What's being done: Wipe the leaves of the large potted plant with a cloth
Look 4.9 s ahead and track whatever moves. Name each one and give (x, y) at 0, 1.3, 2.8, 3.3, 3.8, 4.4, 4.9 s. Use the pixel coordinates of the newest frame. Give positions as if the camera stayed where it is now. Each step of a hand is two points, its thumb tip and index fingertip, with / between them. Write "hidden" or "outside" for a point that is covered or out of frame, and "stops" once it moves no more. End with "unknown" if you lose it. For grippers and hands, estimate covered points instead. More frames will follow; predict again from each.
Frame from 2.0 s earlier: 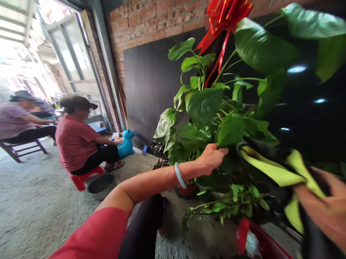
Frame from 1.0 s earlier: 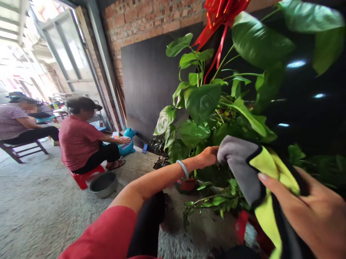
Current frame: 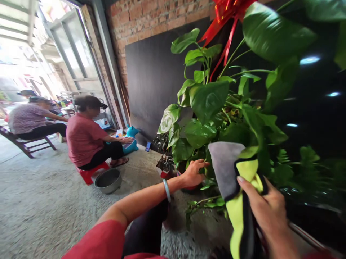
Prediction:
gray and yellow cloth: (238, 183) (219, 213) (223, 188) (212, 187) (209, 216) (212, 230) (210, 233)
left hand: (202, 176)/(210, 164) (178, 160)/(176, 151) unknown
right hand: (239, 179)/(241, 176) (223, 206)/(223, 207) (220, 180)/(224, 182) (212, 176)/(215, 178) (213, 209)/(214, 210) (218, 210)/(215, 206) (215, 217)/(214, 216)

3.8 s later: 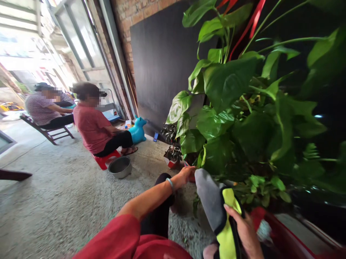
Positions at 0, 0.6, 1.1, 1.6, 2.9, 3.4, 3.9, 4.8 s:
gray and yellow cloth: (219, 209) (222, 222) (219, 225) hidden (198, 171) (230, 201) (242, 183) hidden
right hand: (225, 202)/(225, 203) (230, 205)/(226, 199) (226, 210)/(224, 208) unknown

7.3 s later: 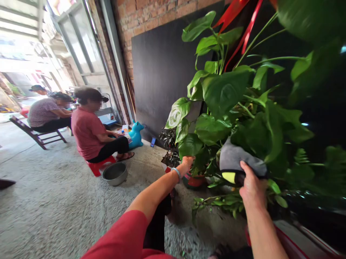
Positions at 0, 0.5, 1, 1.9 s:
gray and yellow cloth: (239, 163) (236, 163) (215, 205) (208, 206)
right hand: (237, 162)/(244, 164) (233, 161)/(240, 164) (221, 208)/(224, 205) (211, 215)/(210, 210)

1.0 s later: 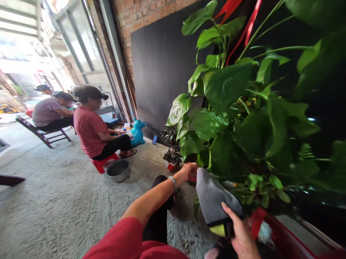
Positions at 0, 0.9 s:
gray and yellow cloth: (216, 200) (209, 201)
right hand: (222, 203)/(226, 200) (212, 209)/(211, 205)

